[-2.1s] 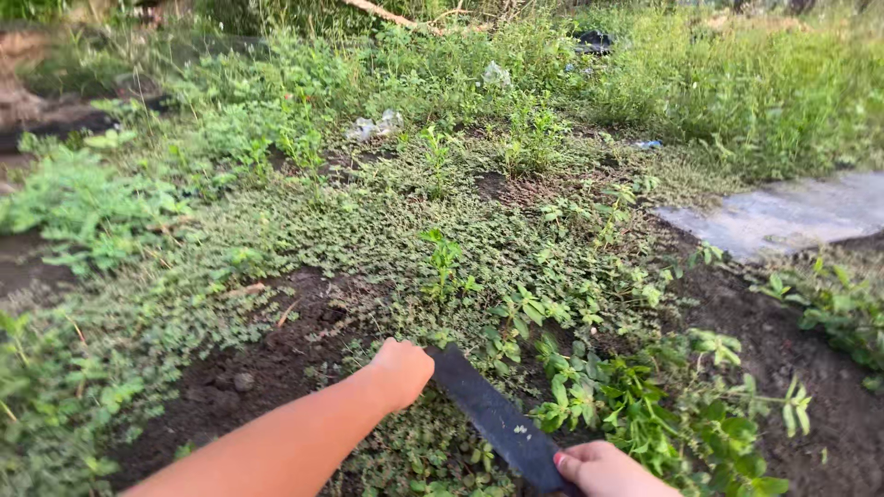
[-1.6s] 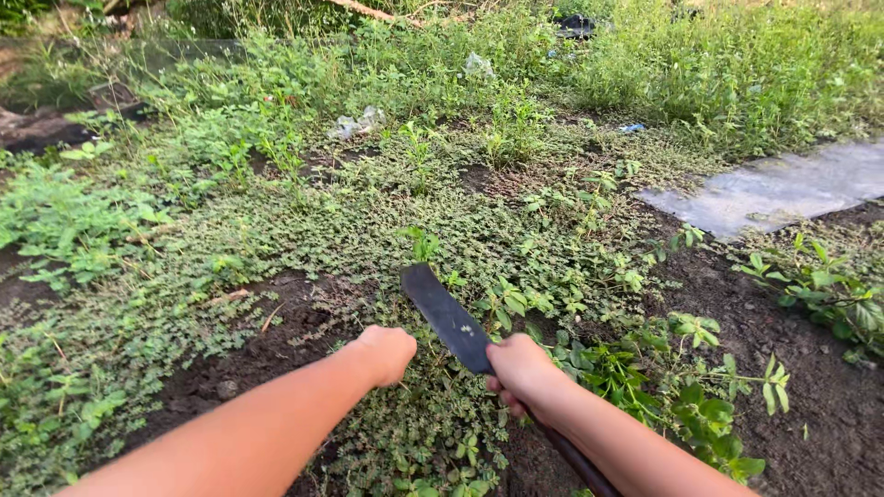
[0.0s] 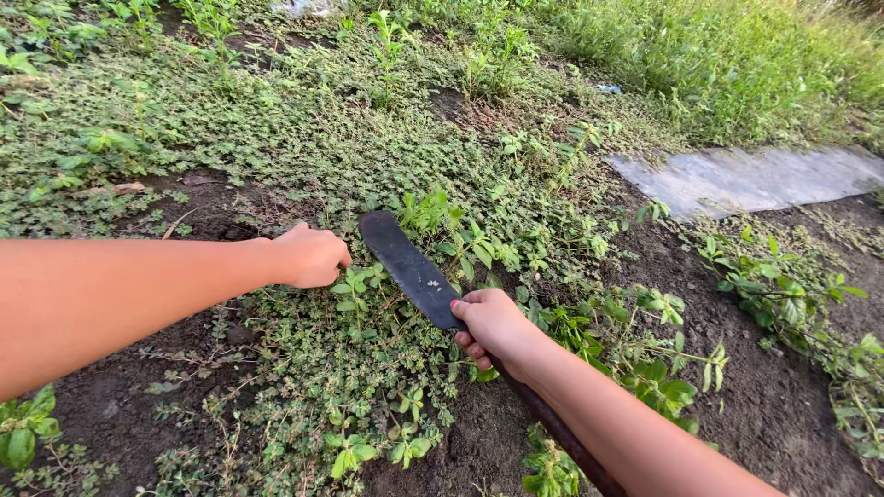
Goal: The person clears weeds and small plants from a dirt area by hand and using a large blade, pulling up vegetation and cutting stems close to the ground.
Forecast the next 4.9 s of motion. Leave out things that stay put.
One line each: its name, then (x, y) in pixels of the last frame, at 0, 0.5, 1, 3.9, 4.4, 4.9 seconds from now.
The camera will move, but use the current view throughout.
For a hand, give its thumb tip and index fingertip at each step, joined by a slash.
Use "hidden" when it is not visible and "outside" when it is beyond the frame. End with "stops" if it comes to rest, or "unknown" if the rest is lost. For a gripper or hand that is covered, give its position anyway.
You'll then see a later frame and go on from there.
black machete with long handle: (421, 280) (428, 291) (424, 302) (404, 314) (417, 313) (422, 311)
left hand: (329, 273)/(343, 269) (323, 287)/(339, 273) (334, 289)/(342, 264) (312, 294)/(319, 281) (310, 284)/(328, 253) (319, 280)/(331, 252)
right hand: (455, 305)/(452, 320) (462, 317)/(459, 331) (454, 328)/(453, 342) (431, 339)/(430, 352) (441, 342)/(440, 360) (449, 334)/(451, 354)

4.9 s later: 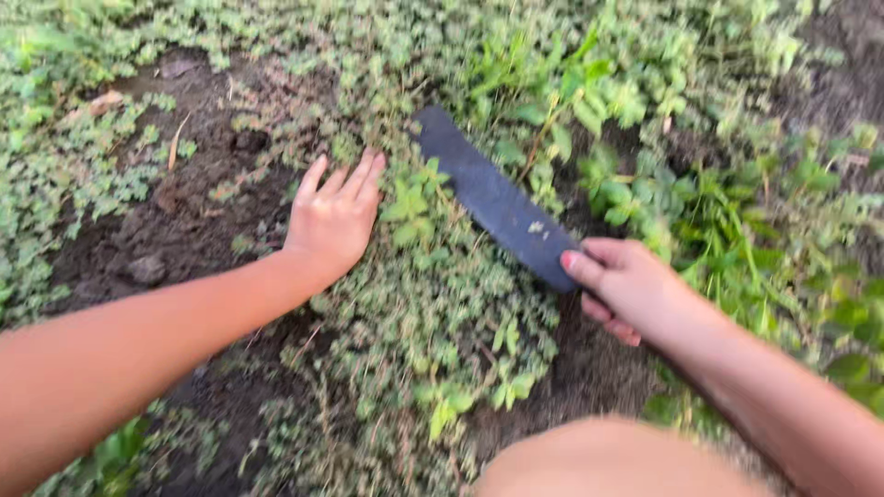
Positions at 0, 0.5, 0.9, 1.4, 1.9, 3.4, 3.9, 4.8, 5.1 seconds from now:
black machete with long handle: (522, 225) (525, 233) (528, 228) (663, 306) (582, 299) (649, 335) (634, 347) (525, 329) (551, 302)
clump of small-leaved creeping weeds: (407, 311) (407, 311) (407, 311) (407, 311) (420, 276) (434, 246) (428, 249) (407, 237) (391, 222)
left hand: (374, 198)/(378, 155) (383, 188)/(387, 151) (379, 190)/(385, 151) (397, 196)/(403, 165) (440, 201)/(431, 190) (461, 153)/(456, 160) (414, 144)/(400, 158) (402, 173)/(408, 156) (323, 162)/(325, 153)
right hand: (567, 257)/(571, 282) (564, 268)/(568, 291) (570, 272)/(572, 293) (770, 369)/(765, 366) (645, 353)/(649, 357) (707, 363)/(726, 401) (673, 372)/(687, 397) (550, 342)/(568, 371) (593, 335)/(595, 342)

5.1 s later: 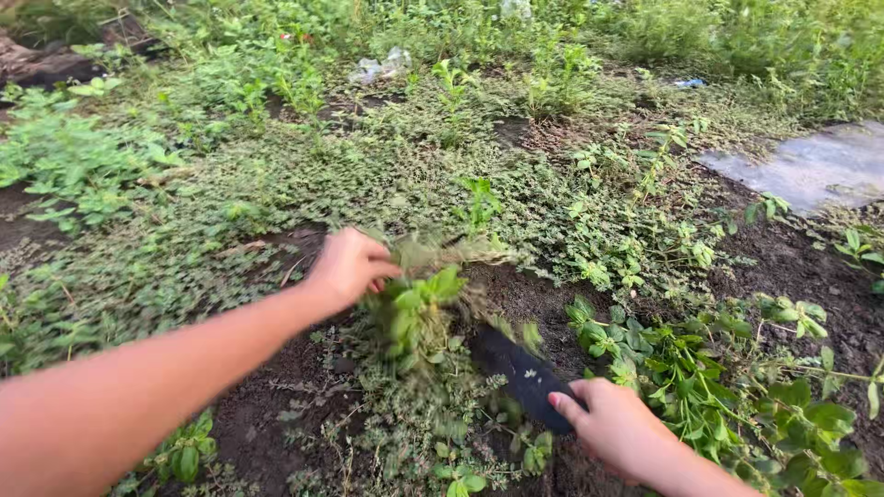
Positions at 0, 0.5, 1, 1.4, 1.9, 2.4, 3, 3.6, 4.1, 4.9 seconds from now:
black machete with long handle: (526, 377) (539, 355) (492, 331) (484, 336) (440, 306) (428, 309) (430, 313) (441, 344) (484, 334) (536, 343)
clump of small-leaved creeping weeds: (417, 338) (371, 249) (333, 207) (370, 327) (385, 337) (392, 318) (390, 340) (389, 343) (386, 287) (411, 386)
left hand: (392, 269)/(393, 266) (338, 179)/(327, 181) (315, 162)/(318, 137) (367, 295)/(369, 290) (371, 276)/(357, 274) (380, 256)/(376, 251) (389, 249)/(379, 246) (389, 264)/(381, 262) (374, 220)/(367, 222) (473, 366)/(434, 315)
right hand: (555, 400)/(561, 415) (573, 382)/(582, 407) (516, 344)/(529, 365) (504, 351)/(518, 370) (444, 313)/(453, 333) (435, 317)/(444, 332) (439, 323)/(455, 335) (452, 359)/(460, 382) (503, 355)/(506, 363) (564, 365)/(563, 376)

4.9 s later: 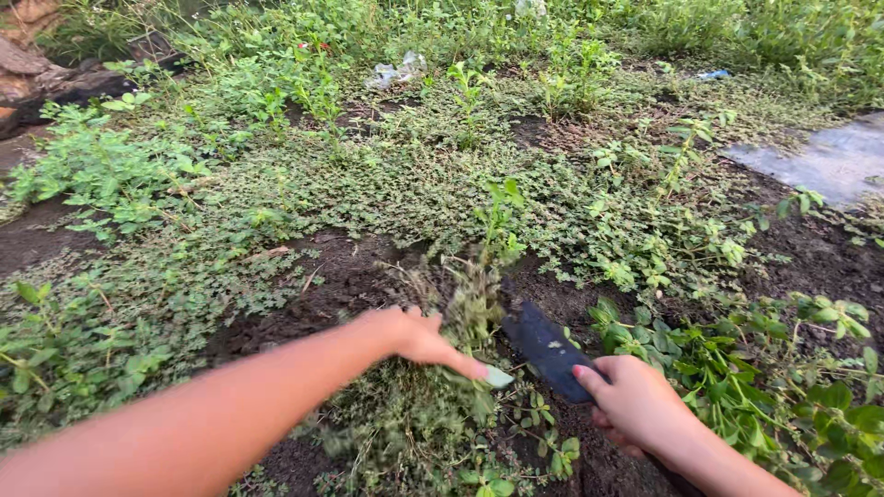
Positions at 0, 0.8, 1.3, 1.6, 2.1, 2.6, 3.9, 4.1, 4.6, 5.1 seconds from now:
black machete with long handle: (548, 349) (534, 445) (535, 421) (518, 398) (483, 337) (468, 288) (487, 320) (488, 325) (492, 343) (492, 353)
clump of small-leaved creeping weeds: (421, 393) (420, 412) (420, 410) (418, 405) (401, 403) (400, 410) (423, 426) (420, 428) (413, 426) (400, 426)
left hand: (483, 375)/(444, 321) (424, 379)/(422, 360) (423, 381)/(410, 372) (426, 367)/(419, 350) (411, 357)/(397, 343) (483, 387)/(410, 369) (422, 378)/(414, 373) (415, 373)/(413, 379) (426, 375)/(405, 374) (418, 373)/(402, 372)
right hand: (578, 372)/(577, 382) (582, 466)/(592, 468) (564, 450)/(571, 462) (540, 429)/(547, 436) (507, 380)/(512, 406) (500, 327)/(509, 338) (515, 355)/(518, 373) (519, 360)/(519, 378) (524, 377)/(525, 396) (523, 384)/(523, 404)

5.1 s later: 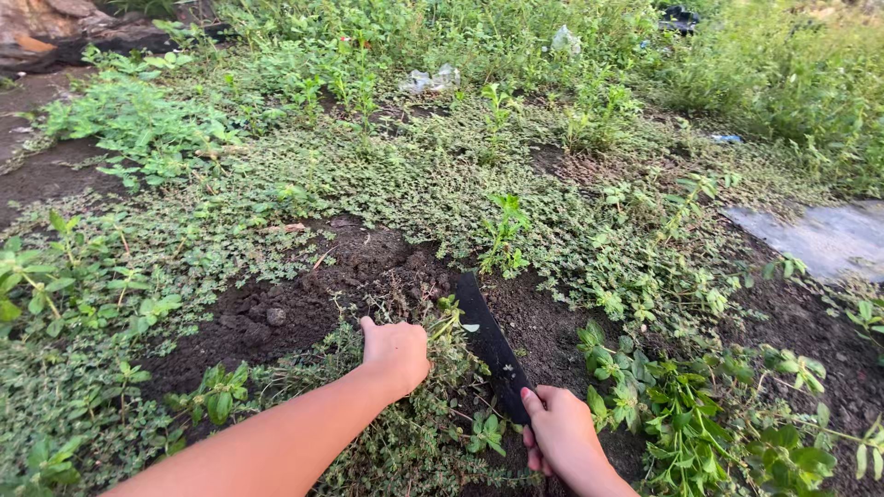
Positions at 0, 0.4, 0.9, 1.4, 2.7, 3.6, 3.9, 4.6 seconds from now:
black machete with long handle: (499, 359) (501, 379) (497, 381) (462, 395) (461, 444) (501, 470) (498, 453) (472, 333)
clump of small-leaved creeping weeds: (401, 414) (398, 418) (396, 425) (382, 425) (377, 434) (388, 437) (372, 435) (318, 208)
left hand: (425, 367)/(410, 363) (428, 374)/(407, 366) (427, 371)/(406, 365) (411, 331)/(391, 351) (422, 394)/(377, 369) (414, 424)/(388, 383) (388, 408)/(370, 387) (329, 159)/(298, 163)
right hand: (524, 393)/(520, 413) (524, 417)/(520, 432) (519, 423)/(515, 436) (489, 449)/(495, 447) (472, 471)/(477, 471) (517, 479)/(528, 493) (526, 482)/(537, 492) (500, 375)/(501, 403)

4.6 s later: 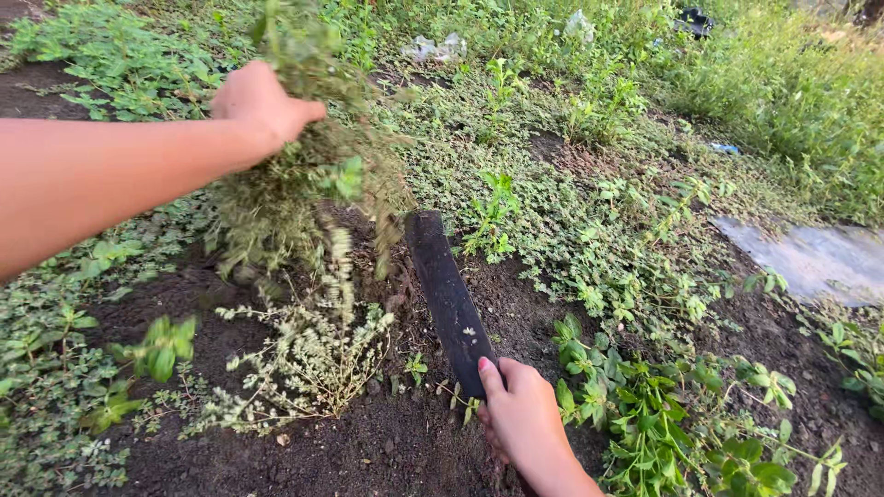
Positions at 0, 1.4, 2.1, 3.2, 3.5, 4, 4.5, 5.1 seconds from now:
black machete with long handle: (457, 318) (463, 361) (387, 379) (471, 389) (488, 400) (515, 391) (519, 345) (529, 361)
clump of small-leaved creeping weeds: (304, 173) (328, 360) (259, 218) (282, 318) (548, 259) (796, 460) stops
small upright bright green plant: (493, 213) (493, 213) (493, 213) (493, 213) (493, 213) (493, 213) (513, 236) (436, 228)
left hand: (320, 120)/(285, 121) (331, 410)/(324, 395) (295, 184)/(269, 159) (313, 313)/(310, 284) (616, 262)/(604, 235) (435, 197)/(472, 187) (480, 269)/(502, 270) (454, 281)/(460, 279)
right hand: (482, 363)/(480, 391) (487, 403)/(479, 420) (421, 422)/(422, 421) (499, 437)/(492, 458) (514, 447)/(511, 458) (533, 442)/(521, 457) (530, 373)/(526, 397) (545, 395)/(542, 415)

